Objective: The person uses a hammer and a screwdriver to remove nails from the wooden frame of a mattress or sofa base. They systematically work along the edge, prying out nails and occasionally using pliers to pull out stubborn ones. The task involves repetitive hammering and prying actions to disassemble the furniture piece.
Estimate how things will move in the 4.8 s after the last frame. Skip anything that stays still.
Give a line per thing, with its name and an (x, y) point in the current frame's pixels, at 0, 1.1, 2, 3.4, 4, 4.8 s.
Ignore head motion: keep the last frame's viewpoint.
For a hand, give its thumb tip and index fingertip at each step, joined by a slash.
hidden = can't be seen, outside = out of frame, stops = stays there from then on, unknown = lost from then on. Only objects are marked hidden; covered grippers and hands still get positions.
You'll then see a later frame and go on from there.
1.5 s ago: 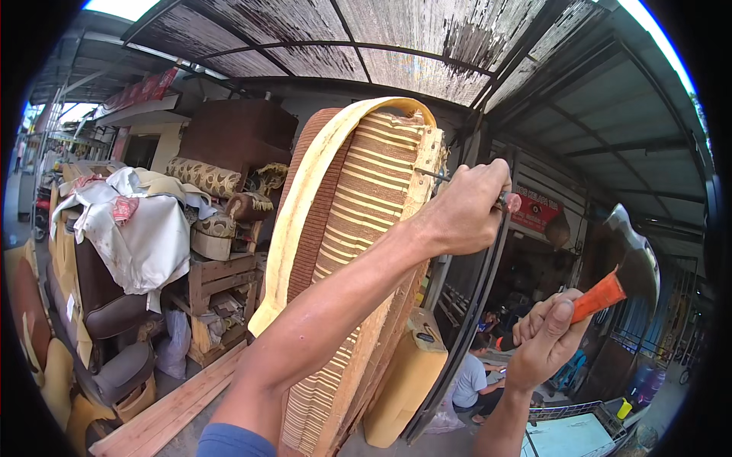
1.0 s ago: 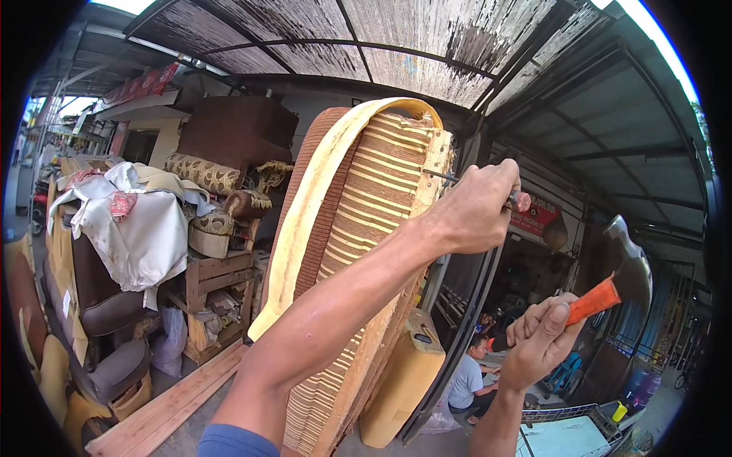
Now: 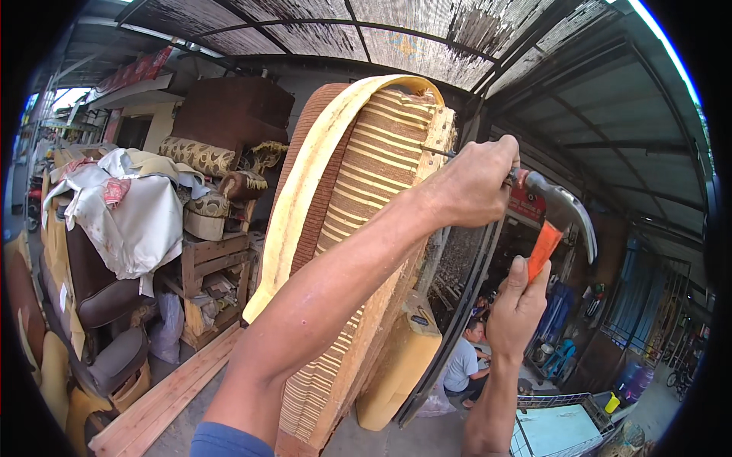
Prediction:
claw hammer with orange handle: (543, 247) (648, 420) (624, 388) (571, 185) (642, 308) (571, 311)
screwdriver with red-tipped handle: (474, 162) (450, 173) (483, 155) (484, 130) (467, 192) (365, 130)
left hand: (502, 179)/(506, 168) (474, 205)/(477, 187) (510, 165)/(513, 154) (512, 137)/(510, 121) (503, 220)/(504, 211) (401, 168)/(422, 158)
right hand: (520, 260)/(520, 261) (640, 423)/(624, 430) (613, 398)/(597, 404) (562, 202)/(551, 220) (625, 318)/(610, 324) (550, 333)/(538, 344)

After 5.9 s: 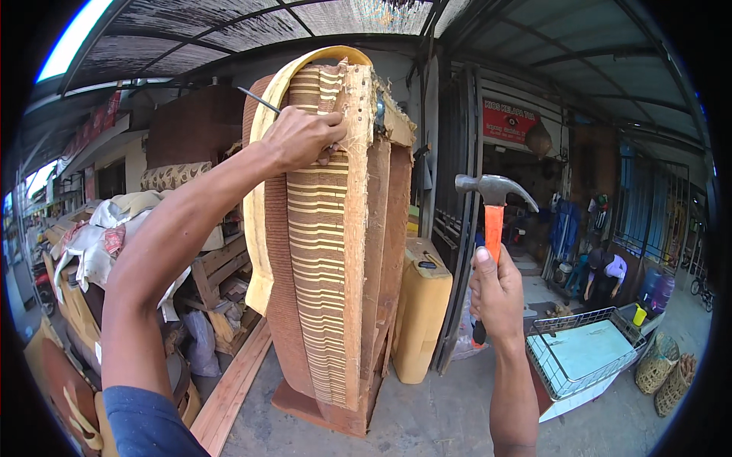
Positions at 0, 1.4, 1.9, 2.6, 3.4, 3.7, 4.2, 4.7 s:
claw hammer with orange handle: (493, 228) (492, 255) (495, 274) (469, 297) (475, 327) (469, 333) (475, 316) (480, 288)
screwdriver with red-tipped handle: (286, 117) (286, 152) (283, 169) (285, 178) (331, 233) (405, 213) (403, 199) (400, 189)
left hand: (325, 154)/(328, 133) (332, 185)/(332, 145) (330, 185)/(324, 170) (332, 214)/(326, 184) (393, 238)/(373, 237) (465, 245)/(441, 241) (455, 216)/(439, 215) (453, 201)/(441, 203)
right hand: (484, 248)/(475, 260) (486, 275)/(474, 286) (490, 294)/(481, 305) (464, 314)/(461, 327) (468, 343)/(462, 356) (463, 348)/(459, 362) (469, 332)/(465, 345) (474, 303)/(466, 319)

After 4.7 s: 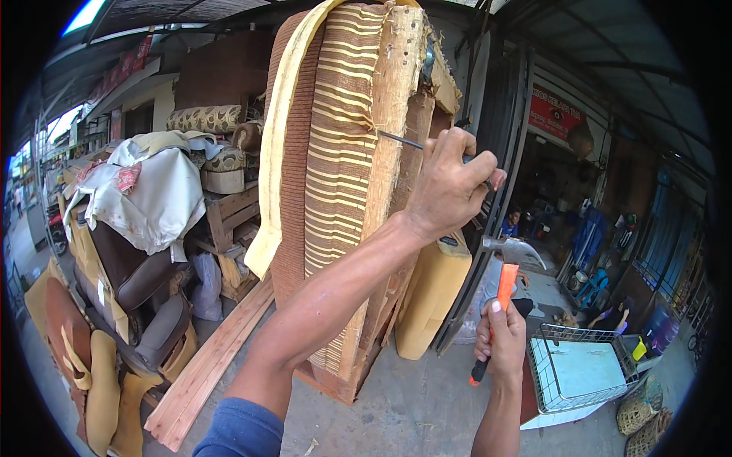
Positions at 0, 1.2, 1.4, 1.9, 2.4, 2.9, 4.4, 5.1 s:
claw hammer with orange handle: (507, 283) (592, 257) (557, 231) (534, 260) (536, 263) (555, 269) (579, 308) (590, 318)
screwdriver with red-tipped handle: (439, 152) (439, 149) (437, 151) (426, 151) (426, 154) (424, 155) (413, 161) (421, 169)
left hand: (498, 178)/(484, 178) (489, 154)/(482, 149) (490, 161)/(479, 156) (467, 160)/(465, 155) (469, 160)/(468, 154) (472, 163)/(470, 159) (435, 187)/(429, 187) (483, 169)/(456, 189)
right hand: (497, 300)/(484, 315) (577, 263)/(551, 262) (536, 239)/(515, 248) (526, 276)/(503, 290) (530, 283)/(503, 296) (537, 287)/(512, 289) (564, 321)/(541, 316) (578, 330)/(552, 328)

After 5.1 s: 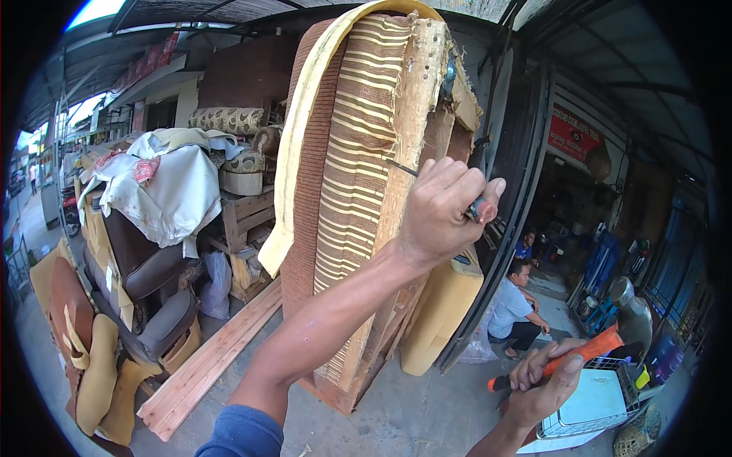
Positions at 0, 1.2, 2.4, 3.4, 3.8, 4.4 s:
claw hammer with orange handle: (596, 346) (606, 358) (527, 266) (562, 332) (503, 274) (585, 330)
screwdriver with red-tipped handle: (436, 185) (436, 197) (423, 177) (431, 184) (415, 176) (453, 170)
left hand: (498, 188)/(469, 207) (497, 218)/(469, 224) (483, 168)/(453, 188) (485, 189)/(465, 206) (469, 165)/(438, 192) (507, 189)/(486, 183)
right hand: (582, 359)/(557, 355) (592, 374)/(563, 365) (507, 285)/(513, 283) (549, 348)/(527, 358) (503, 310)/(506, 306) (567, 343)/(544, 347)

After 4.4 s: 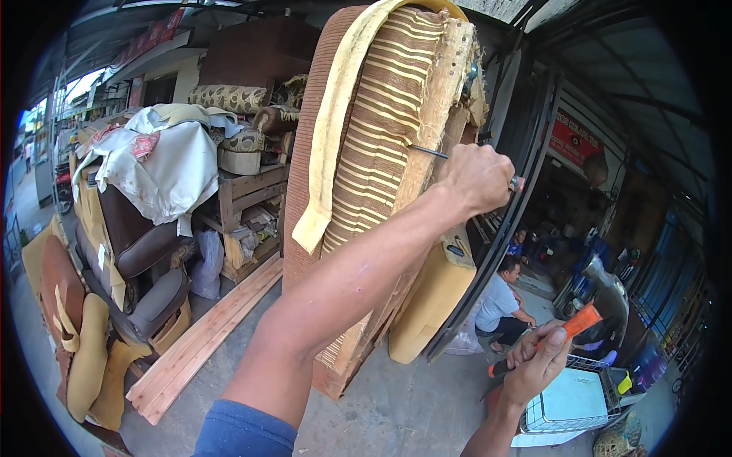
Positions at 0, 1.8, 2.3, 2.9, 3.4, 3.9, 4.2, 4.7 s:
claw hammer with orange handle: (581, 321) (576, 385) (535, 313) (564, 338) (569, 360) (519, 297) (533, 320) (552, 356)
screwdriver with red-tipped handle: (464, 163) (447, 189) (457, 190) (463, 212) (440, 189) (439, 189) (458, 190) (447, 198)
left hand: (514, 186)/(495, 179) (503, 196)/(472, 213) (502, 216)/(494, 213) (503, 253)/(488, 243) (497, 209)/(474, 217) (496, 219)/(475, 215) (486, 218)/(481, 215) (461, 237)/(464, 226)
right hand: (565, 332)/(542, 336) (528, 333)/(518, 334) (515, 317)/(510, 306) (551, 347)/(530, 351) (552, 369)/(532, 362) (504, 306)/(495, 312) (519, 331)/(502, 338) (538, 366)/(519, 367)

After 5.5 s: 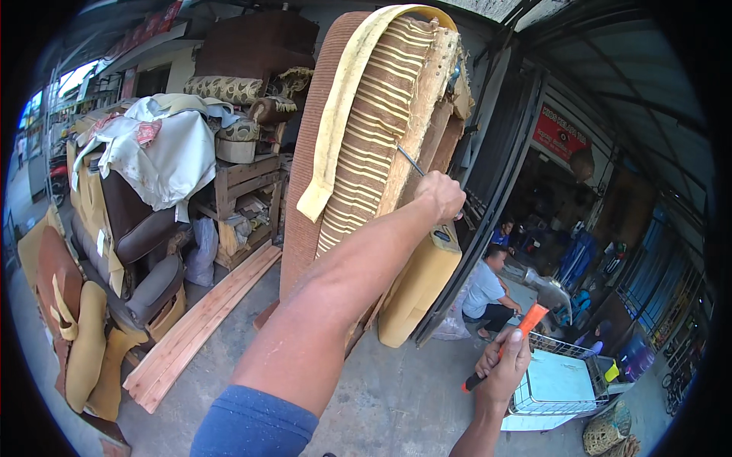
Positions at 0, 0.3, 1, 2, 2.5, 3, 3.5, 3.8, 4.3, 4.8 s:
claw hammer with orange handle: (530, 320) (519, 325) (503, 322) (483, 342) (497, 301) (539, 328) (509, 322) (505, 314) (482, 282) (491, 294)
screwdriver with red-tipped handle: (430, 181) (433, 204) (419, 196) (410, 191) (428, 201) (430, 205) (417, 202) (422, 194) stops
left hand: (445, 211)/(442, 206) (452, 244)/(447, 237) (455, 223)/(438, 226) (447, 208)/(425, 215) (456, 229)/(445, 225) (448, 239)/(446, 231) (455, 235)/(436, 232) (463, 224)/(447, 220) (466, 224)/(451, 211) (449, 218)/(437, 213)
right hand: (521, 331)/(501, 342) (510, 335)/(491, 348) (494, 334)/(476, 347) (459, 317)/(458, 312) (481, 301)/(470, 303) (525, 332)/(509, 335) (498, 327)/(484, 333) (494, 320)/(481, 328) (466, 283)/(450, 290) (482, 302)/(465, 314)

